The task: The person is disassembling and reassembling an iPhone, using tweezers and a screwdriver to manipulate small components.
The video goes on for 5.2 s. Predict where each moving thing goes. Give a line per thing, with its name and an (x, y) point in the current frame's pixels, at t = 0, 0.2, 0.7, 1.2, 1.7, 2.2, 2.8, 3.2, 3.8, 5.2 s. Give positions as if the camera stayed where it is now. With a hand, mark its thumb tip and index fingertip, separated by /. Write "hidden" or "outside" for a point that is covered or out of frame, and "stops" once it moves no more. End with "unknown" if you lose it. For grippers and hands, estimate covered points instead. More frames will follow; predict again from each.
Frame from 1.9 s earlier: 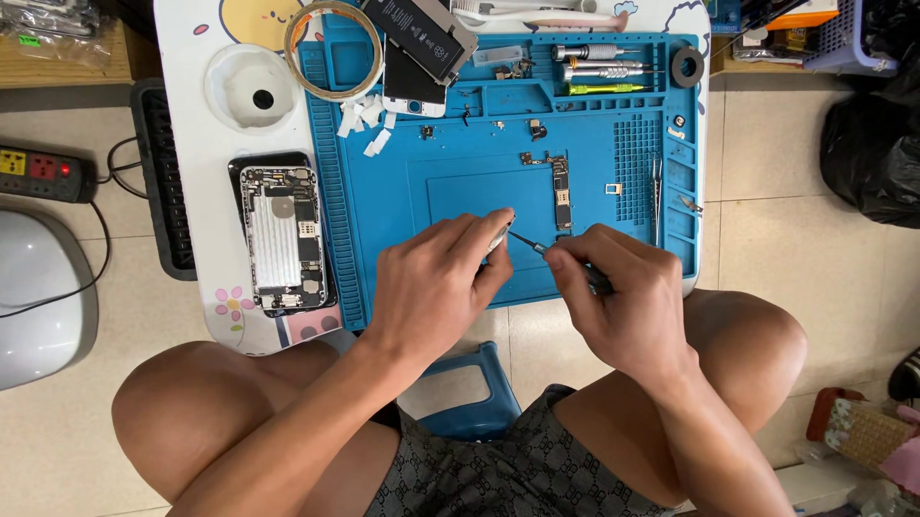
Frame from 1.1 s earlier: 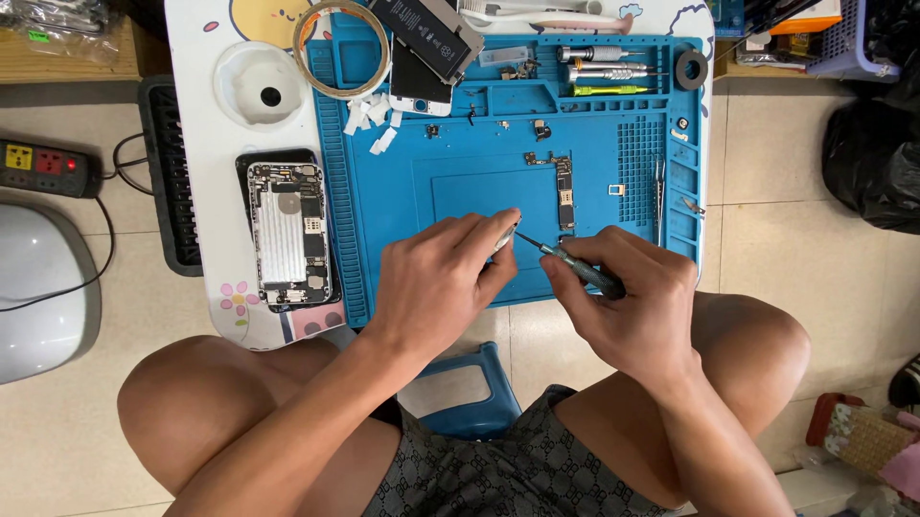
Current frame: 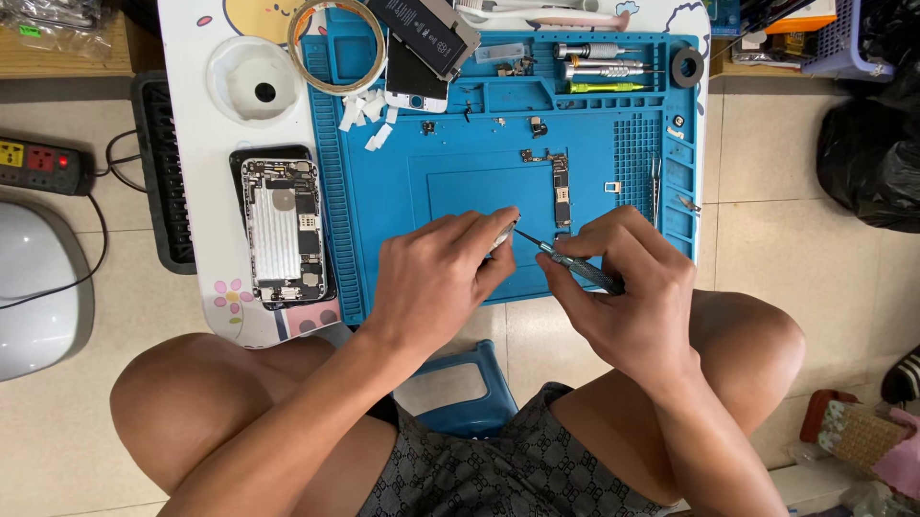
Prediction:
gold iPhone rear housing: (496, 244) (497, 241) (495, 241) (493, 242) (496, 239) (493, 239) (485, 236) (477, 264) (475, 254) (521, 294)
light blue precision screwdriver: (569, 263) (566, 259) (565, 261) (562, 259) (568, 259) (562, 258) (589, 250) (744, 100) (709, 121) (689, 125)
curved metal tweezers: (655, 194) (655, 194) (655, 194) (655, 194) (655, 194) (655, 194) (655, 194) (655, 194) (655, 194) (694, 276)
left hand: (501, 229)/(512, 222) (500, 229)/(513, 220) (496, 226)/(508, 219) (498, 229)/(507, 219) (500, 228)/(514, 213) (496, 227)/(513, 213) (500, 218)/(514, 204) (495, 202)/(511, 195) (479, 194)/(503, 184) (511, 240)/(534, 213)
right hand: (550, 250)/(558, 246) (572, 235)/(552, 256) (549, 252)/(560, 249) (544, 250)/(549, 249) (549, 248)/(553, 239) (549, 241)/(548, 251) (558, 242)/(581, 219) (729, 96)/(737, 95) (699, 112)/(710, 106) (665, 239)/(676, 235)

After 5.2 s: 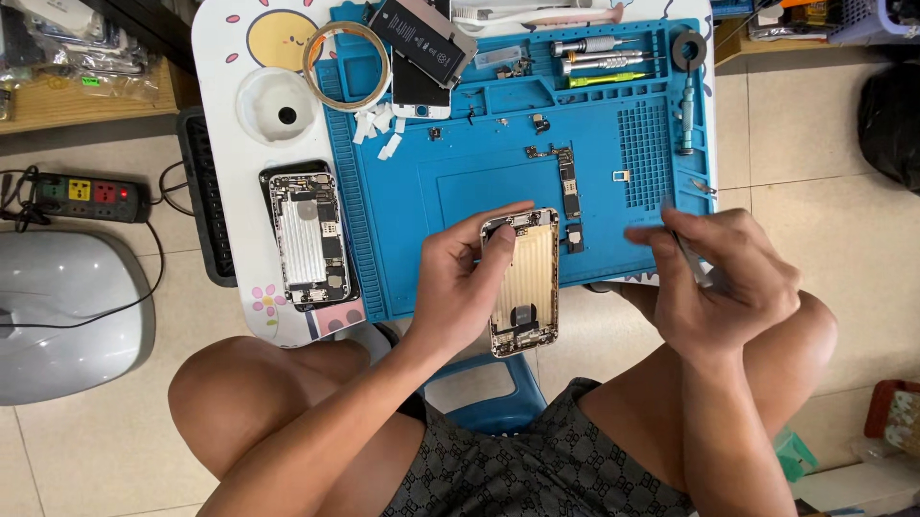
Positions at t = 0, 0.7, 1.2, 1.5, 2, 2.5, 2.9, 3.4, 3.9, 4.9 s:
gold iPhone rear housing: (523, 281) (531, 289) (536, 294) (537, 295) (535, 296) (533, 295) (536, 294) (533, 292) (530, 286) (528, 285)
curved metal tweezers: (687, 253) (596, 288) (596, 304) (592, 305) (585, 310) (581, 318) (591, 307) (587, 309) (576, 310) (574, 317)
left hand: (510, 231)/(532, 205) (515, 246)/(535, 216) (518, 255)/(542, 219) (519, 256)/(543, 220) (520, 258)/(542, 223) (522, 262)/(545, 224) (516, 262)/(537, 225) stops
right hand: (658, 220)/(667, 215) (551, 260)/(566, 250) (549, 273)/(556, 269) (548, 271)/(555, 268) (542, 274)/(550, 271) (535, 279)/(544, 278) (547, 270)/(547, 269) (540, 275)/(546, 271) (533, 274)/(539, 276) (529, 275)/(532, 278)

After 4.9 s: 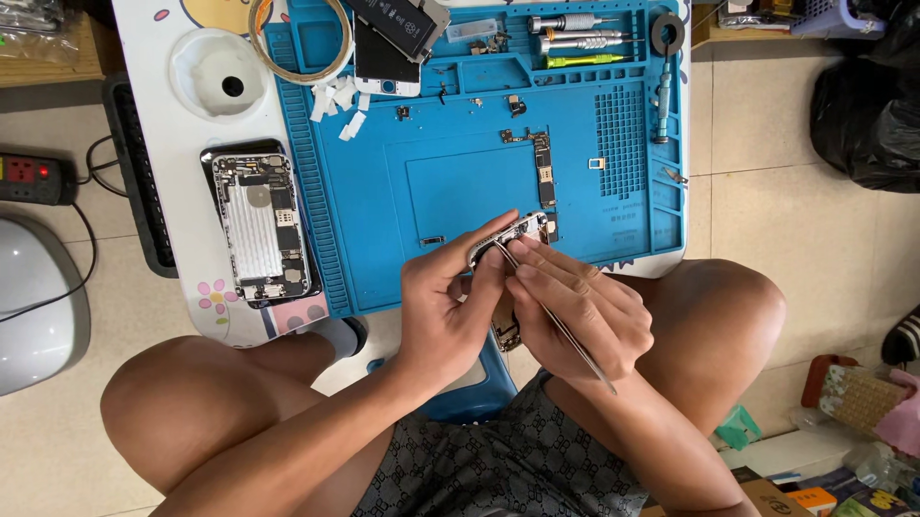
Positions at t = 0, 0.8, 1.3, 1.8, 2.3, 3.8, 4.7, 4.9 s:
gold iPhone rear housing: (507, 283) (441, 236) (427, 197) (438, 184) (426, 187) (423, 193) stops
light blue precision screwdriver: (664, 98) (664, 98) (664, 98) (664, 98) (662, 89) (521, 174) (515, 173) (509, 177)
curved metal tweezers: (556, 317) (695, 182) (648, 210) (637, 208) (637, 208) (637, 208) hidden hidden
left hand: (497, 256)/(515, 214) (442, 176)/(434, 158) (458, 181)/(470, 169) (477, 174)/(488, 150) (478, 179)/(475, 151) (464, 217)/(463, 196) stops
right hand: (512, 276)/(514, 279) (685, 154)/(687, 119) (648, 221)/(651, 185) (694, 151)/(685, 145) (662, 105)/(669, 109) (515, 168)/(519, 166) (510, 147)/(541, 167) (497, 150)/(544, 183)

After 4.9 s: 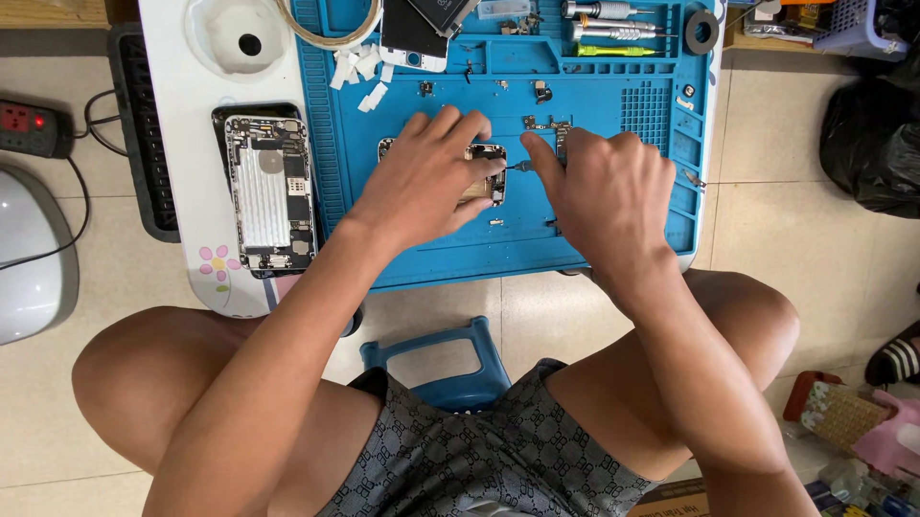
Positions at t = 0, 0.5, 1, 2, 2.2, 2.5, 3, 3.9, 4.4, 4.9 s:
right hand: (529, 134)/(574, 173) (543, 153)/(548, 151) (533, 156)/(535, 154) (527, 151)/(571, 166) (523, 163)/(568, 164) (540, 160)/(531, 156) (536, 159)/(546, 154) (514, 179)/(541, 135) (539, 151)/(532, 165) (528, 159)/(519, 145)

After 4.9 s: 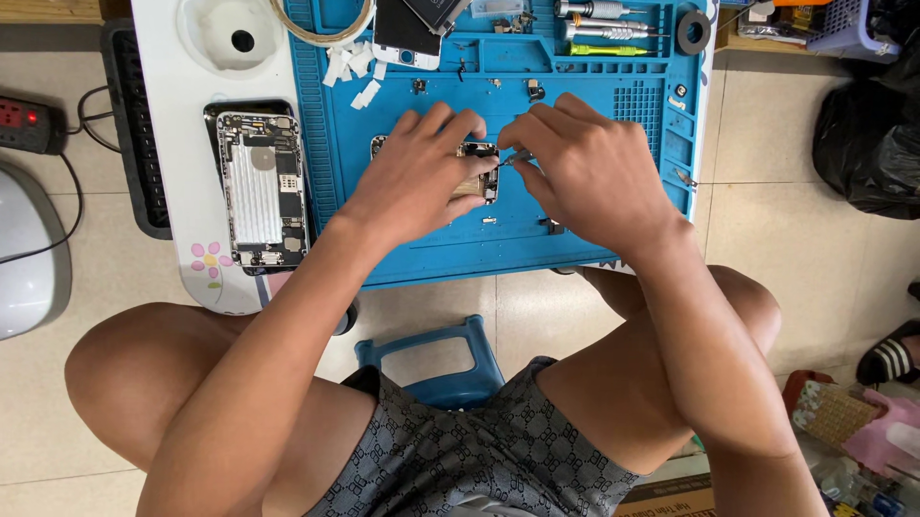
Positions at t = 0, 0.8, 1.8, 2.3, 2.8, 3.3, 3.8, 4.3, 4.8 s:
gold iPhone rear housing: (436, 171) (437, 171) (439, 169) (439, 168) (441, 170) (447, 176) (507, 203) (526, 271) (528, 262)
light blue precision screwdriver: (529, 155) (534, 155) (678, 105) (709, 85) (688, 101) stops
curved metal tweezers: hidden hidden (650, 205) (650, 205) (650, 205) (652, 202) (720, 201) (717, 233) (597, 277)
left hand: (480, 202)/(489, 162) (480, 200)/(491, 161) (482, 201)/(493, 161) (482, 205)/(494, 158) (484, 208)/(503, 142) (478, 205)/(513, 148) (537, 166)/(549, 115) (539, 219)/(543, 186) (531, 218)/(537, 190)
right hand: (518, 156)/(509, 143) (514, 154)/(519, 133) (659, 92)/(664, 84) (716, 88)/(715, 88) (667, 177)/(681, 187) (658, 228)/(663, 227) (708, 205)/(703, 197) (654, 201)/(663, 178) (547, 241)/(566, 246)

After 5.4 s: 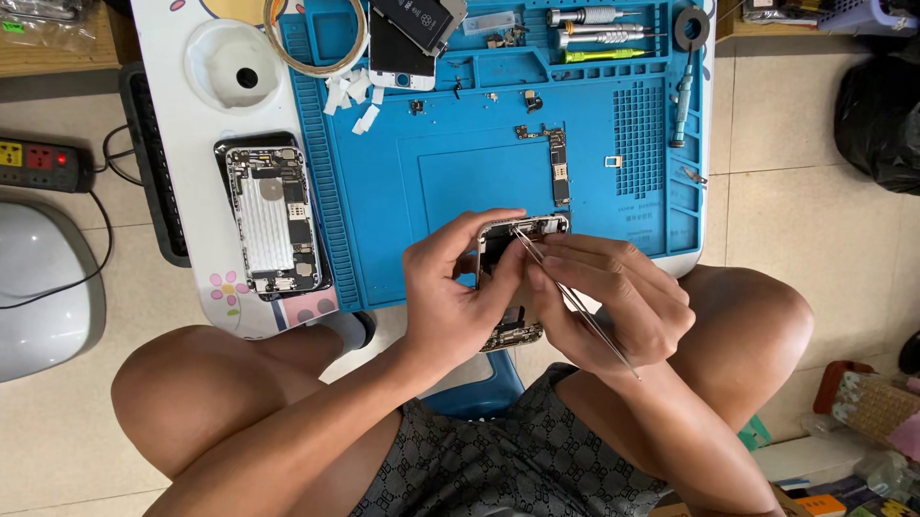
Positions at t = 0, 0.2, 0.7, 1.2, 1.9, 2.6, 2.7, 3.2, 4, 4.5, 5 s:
curved metal tweezers: (576, 303) (575, 298) (573, 298) (570, 293) (564, 289) (559, 292) (565, 285) (558, 282) (561, 283) (563, 285) (564, 291)
right hand: (534, 260)/(541, 269) (531, 257)/(540, 266) (531, 255)/(537, 265) (531, 253)/(533, 266) (528, 252)/(528, 255) (526, 255)/(524, 260) (526, 246)/(526, 252) (522, 248)/(522, 254) (522, 247)/(522, 250) (520, 247)/(525, 257) (519, 251)/(523, 260)

